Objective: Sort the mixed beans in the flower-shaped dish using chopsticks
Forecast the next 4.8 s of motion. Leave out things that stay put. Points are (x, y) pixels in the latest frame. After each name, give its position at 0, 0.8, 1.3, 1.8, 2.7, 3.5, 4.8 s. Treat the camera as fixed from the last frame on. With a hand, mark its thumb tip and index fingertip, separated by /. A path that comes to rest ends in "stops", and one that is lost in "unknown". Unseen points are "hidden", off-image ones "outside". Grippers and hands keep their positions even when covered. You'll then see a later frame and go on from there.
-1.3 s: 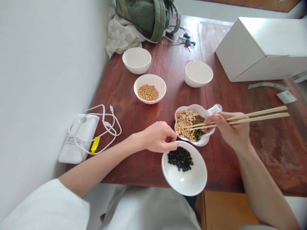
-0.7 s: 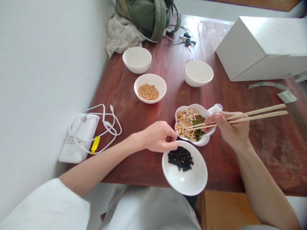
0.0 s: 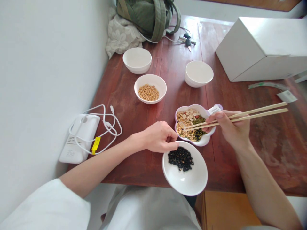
pair of wooden chopsticks: (236, 118) (233, 120) (241, 118) (239, 117) (233, 119) (233, 119) (238, 125)
right hand: (214, 113)/(206, 121) (210, 116)/(203, 122) (217, 114)/(208, 120) (215, 114)/(208, 122) (211, 116)/(204, 123) (211, 115)/(204, 123) (227, 122)/(215, 132)

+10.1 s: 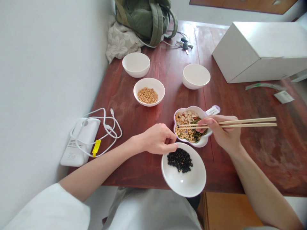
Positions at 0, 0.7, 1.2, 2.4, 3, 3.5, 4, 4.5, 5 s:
pair of wooden chopsticks: (227, 124) (226, 125) (226, 125) (228, 125) (227, 125) (226, 125) (227, 126) (232, 124) (235, 123)
right hand: (205, 120)/(198, 124) (204, 121)/(197, 125) (203, 121)/(197, 125) (205, 121)/(199, 127) (205, 121)/(197, 124) (203, 122)/(196, 124) (203, 122)/(197, 126) (209, 120)/(201, 125) (225, 120)/(211, 125)

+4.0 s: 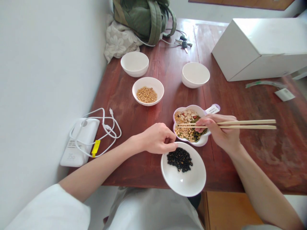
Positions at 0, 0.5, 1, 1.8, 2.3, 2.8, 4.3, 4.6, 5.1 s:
pair of wooden chopsticks: (226, 125) (232, 123) (235, 122) (227, 127) (224, 126) (225, 126) (223, 122) stops
right hand: (203, 121)/(196, 125) (209, 119)/(201, 124) (224, 119)/(211, 125) (203, 121)/(197, 121) (201, 122)/(196, 121) (202, 121)/(196, 121) (203, 117)/(197, 121) stops

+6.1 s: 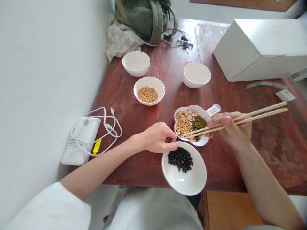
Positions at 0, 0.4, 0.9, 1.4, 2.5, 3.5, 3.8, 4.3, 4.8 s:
pair of wooden chopsticks: (236, 122) (227, 120) (224, 124) (225, 124) (232, 120) (224, 121) stops
right hand: (221, 118)/(210, 124) (208, 117)/(200, 121) (202, 123)/(197, 126) (205, 123)/(197, 127) (219, 116)/(209, 122) (204, 119)/(199, 125) (202, 121)/(198, 127) (205, 124)/(199, 128) (208, 121)/(201, 128)

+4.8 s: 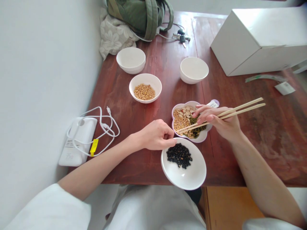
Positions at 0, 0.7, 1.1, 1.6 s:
pair of wooden chopsticks: (220, 117) (223, 117) (225, 117) (233, 110)
right hand: (205, 117)/(198, 125) (210, 117)/(203, 125) (212, 116)/(205, 125) (229, 104)/(214, 117)

